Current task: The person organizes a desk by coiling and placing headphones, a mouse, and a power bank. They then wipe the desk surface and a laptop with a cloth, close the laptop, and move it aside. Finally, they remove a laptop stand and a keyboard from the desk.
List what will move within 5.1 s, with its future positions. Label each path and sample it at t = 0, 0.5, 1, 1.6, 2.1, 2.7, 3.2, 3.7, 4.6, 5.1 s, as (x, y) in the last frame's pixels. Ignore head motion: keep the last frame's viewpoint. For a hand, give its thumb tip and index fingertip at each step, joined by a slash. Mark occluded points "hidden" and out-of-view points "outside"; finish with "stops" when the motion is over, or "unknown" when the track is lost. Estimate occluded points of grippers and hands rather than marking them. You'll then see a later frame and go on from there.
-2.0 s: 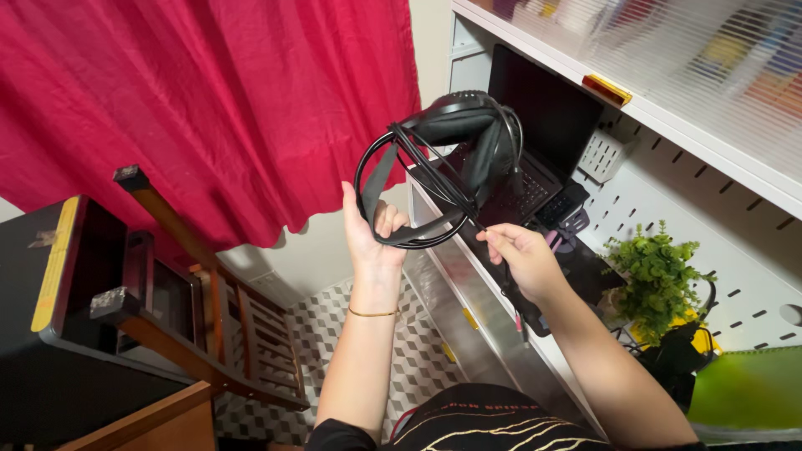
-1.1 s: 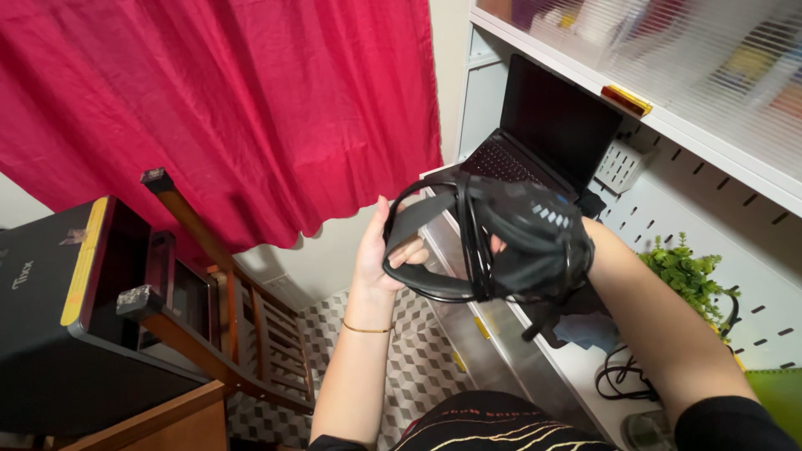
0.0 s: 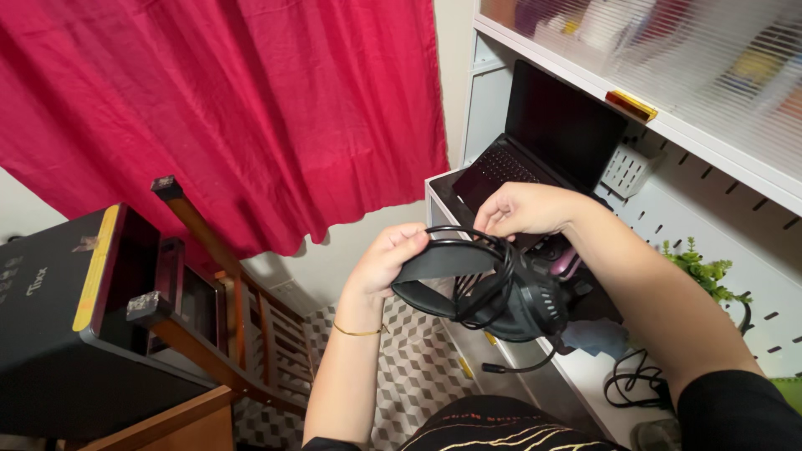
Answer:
black headset with cable: (482, 286) (468, 283) (455, 266) (445, 238) (453, 220) (441, 210) (455, 218) (465, 219) (471, 224) (476, 226)
left hand: (424, 232)/(435, 247) (443, 245)/(446, 253) (443, 237)/(429, 253) (414, 219)/(412, 235) (387, 208)/(399, 218) (374, 210)/(386, 222) (382, 214)/(398, 232) (398, 215)/(410, 236) (418, 224)/(430, 235) (422, 225)/(432, 237)
right hand: (492, 239)/(482, 243) (495, 240)/(472, 242) (495, 224)/(484, 222) (496, 224)/(483, 206) (488, 257)/(489, 230) (481, 276)/(484, 274) (495, 261)/(491, 250) (478, 257)/(475, 246) (462, 242)/(470, 249) (459, 250)/(473, 248)

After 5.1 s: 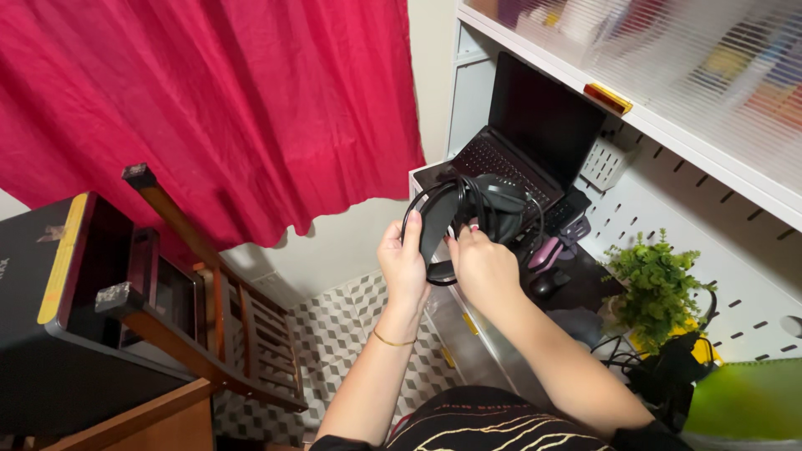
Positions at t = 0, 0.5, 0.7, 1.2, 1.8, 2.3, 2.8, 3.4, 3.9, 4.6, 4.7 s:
black headset with cable: (466, 215) (456, 212) (458, 212) (451, 213) (452, 210) (441, 223) (467, 257) (449, 242) (452, 244) (442, 247) (442, 243)
left hand: (411, 215)/(421, 228) (415, 215)/(423, 233) (418, 217)/(425, 233) (413, 214)/(417, 234) (413, 213)/(420, 229) (403, 209)/(411, 224) (446, 226)/(439, 242) (413, 210)/(411, 229) (407, 208)/(408, 221) (423, 215)/(419, 230) (424, 214)/(418, 229)
right hand: (449, 240)/(463, 238) (460, 227)/(460, 228) (454, 225)/(447, 222) (459, 215)/(453, 219) (449, 227)/(458, 239) (460, 224)/(462, 224) (453, 206)/(447, 197) (454, 196)/(449, 187) (469, 232)/(457, 195) (465, 220)/(450, 174) (469, 216)/(453, 171)

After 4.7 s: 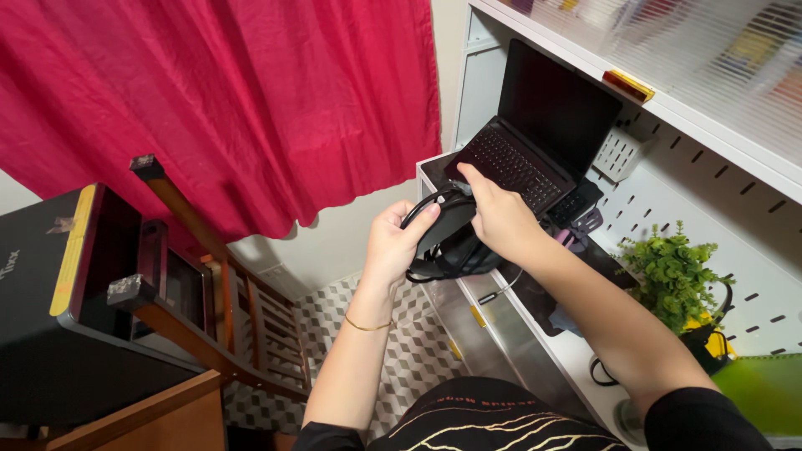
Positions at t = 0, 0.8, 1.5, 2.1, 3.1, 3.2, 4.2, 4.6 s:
black headset with cable: (451, 236) (455, 237) (479, 236) (476, 237) (481, 245) (484, 245) (594, 241) (640, 222)
left hand: (433, 206)/(426, 221) (437, 230)/(447, 226) (465, 246)/(463, 238) (423, 221)/(428, 207) (485, 233)/(475, 191) (488, 227)/(478, 186) (574, 223)/(577, 204) (616, 200)/(602, 180)
right hand: (480, 210)/(464, 163) (477, 205)/(466, 160) (496, 210)/(491, 166) (492, 212)/(490, 168) (500, 238)/(506, 199) (508, 232)/(511, 203) (638, 243)/(640, 218) (683, 218)/(695, 195)

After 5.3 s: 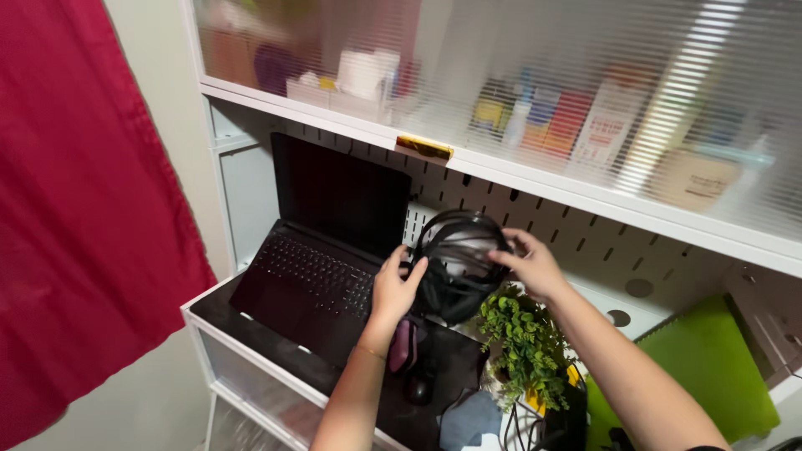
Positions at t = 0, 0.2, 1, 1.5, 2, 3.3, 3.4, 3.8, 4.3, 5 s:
black headset with cable: (459, 263) (472, 248) (500, 240) (500, 238) (501, 242) (496, 264) stops
blue cleaning cloth: (471, 422) (471, 422) (471, 422) (471, 422) (471, 422) (471, 422) (471, 422) (471, 422) (494, 438) outside
left hand: (424, 263)/(404, 247) (415, 246)/(405, 243) (464, 265)/(455, 259) (460, 267)/(456, 262) (458, 284)/(449, 281) (369, 403)/(377, 393) (381, 416)/(389, 406) (449, 443)/(448, 440) (509, 449)/(488, 409) outside
right hand: (493, 256)/(496, 235) (512, 236)/(522, 228) (535, 213)/(540, 202) (523, 222)/(535, 216) (523, 226)/(541, 202) (506, 360)/(498, 345) (528, 371)/(521, 357) (608, 429)/(599, 418) outside outside

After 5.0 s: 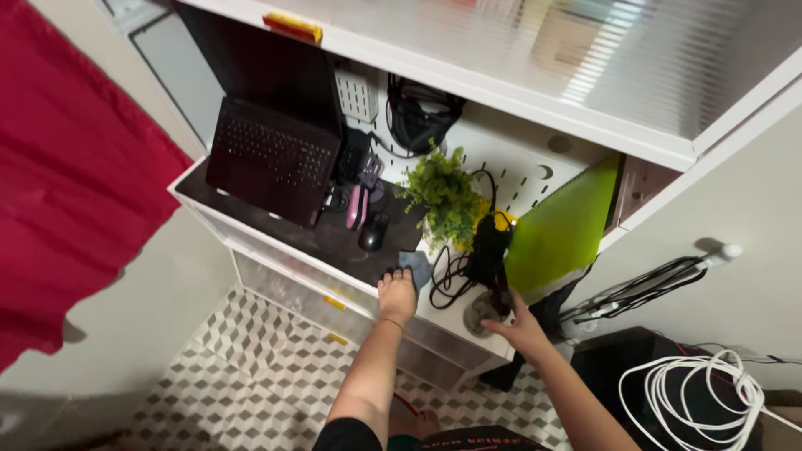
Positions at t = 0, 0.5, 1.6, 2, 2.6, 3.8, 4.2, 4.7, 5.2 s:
blue cleaning cloth: (415, 267) (410, 291) (303, 310) (255, 325) (229, 337) (199, 280) (209, 271) (277, 261) (303, 252)
clear spray bottle with black nozzle: (489, 311) (483, 309) (486, 302) (472, 303) (398, 276) (342, 303) (354, 293) (418, 274) (425, 278)
left hand: (411, 288)/(408, 271) (410, 310)/(401, 294) (288, 308)/(309, 293) (239, 319)/(264, 307) (233, 335)/(231, 322) (210, 289)/(220, 274) (222, 283)/(231, 273) (277, 268)/(295, 267) (301, 261)/(318, 263)
right hand: (485, 323)/(510, 286) (476, 310)/(502, 283) (464, 299)/(485, 281) (439, 295)/(450, 287) (350, 264)/(358, 261) (273, 307)/(256, 285) (294, 290)/(281, 268) (377, 246)/(389, 225) (390, 244)/(402, 228)

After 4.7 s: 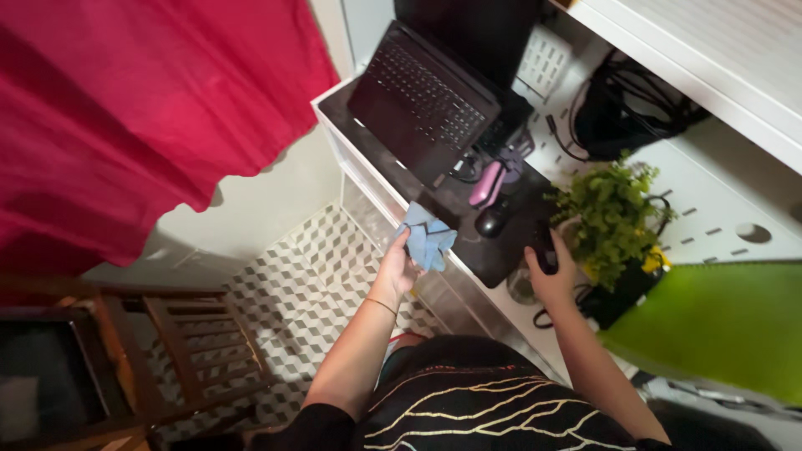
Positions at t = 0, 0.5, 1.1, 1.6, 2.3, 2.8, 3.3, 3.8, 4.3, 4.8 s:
blue cleaning cloth: (427, 237) (461, 236) (512, 269) (519, 264) (495, 261) stops
clear spray bottle with black nozzle: (531, 269) (543, 272) (564, 274) (565, 266) hidden hidden hidden hidden hidden hidden
pink hard case: (487, 184) (487, 184) (487, 184) (487, 184) (487, 184) (482, 184) (491, 182) (449, 197) (406, 204) (399, 211)
small black stick-shaped gadget: (434, 205) (434, 205) (434, 205) (434, 205) (451, 204) (407, 202) (424, 162) hidden hidden hidden
left hand: (407, 229)/(423, 231) (432, 230)/(447, 234) (498, 269)/(500, 269) (505, 274)/(495, 248) (457, 230)/(447, 225) (421, 227)/(411, 223) (438, 204)/(431, 203) (450, 192)/(446, 193) (408, 201)/(402, 199) (400, 208)/(395, 209)
right hand: (528, 249)/(547, 230) (545, 253)/(563, 238) (562, 260)/(591, 248) (543, 280)/(595, 245) (517, 208)/(532, 187) (475, 180)/(507, 172) (492, 182)/(521, 169) (472, 190)/(474, 184) (469, 157)/(472, 158) (469, 155)/(470, 157)

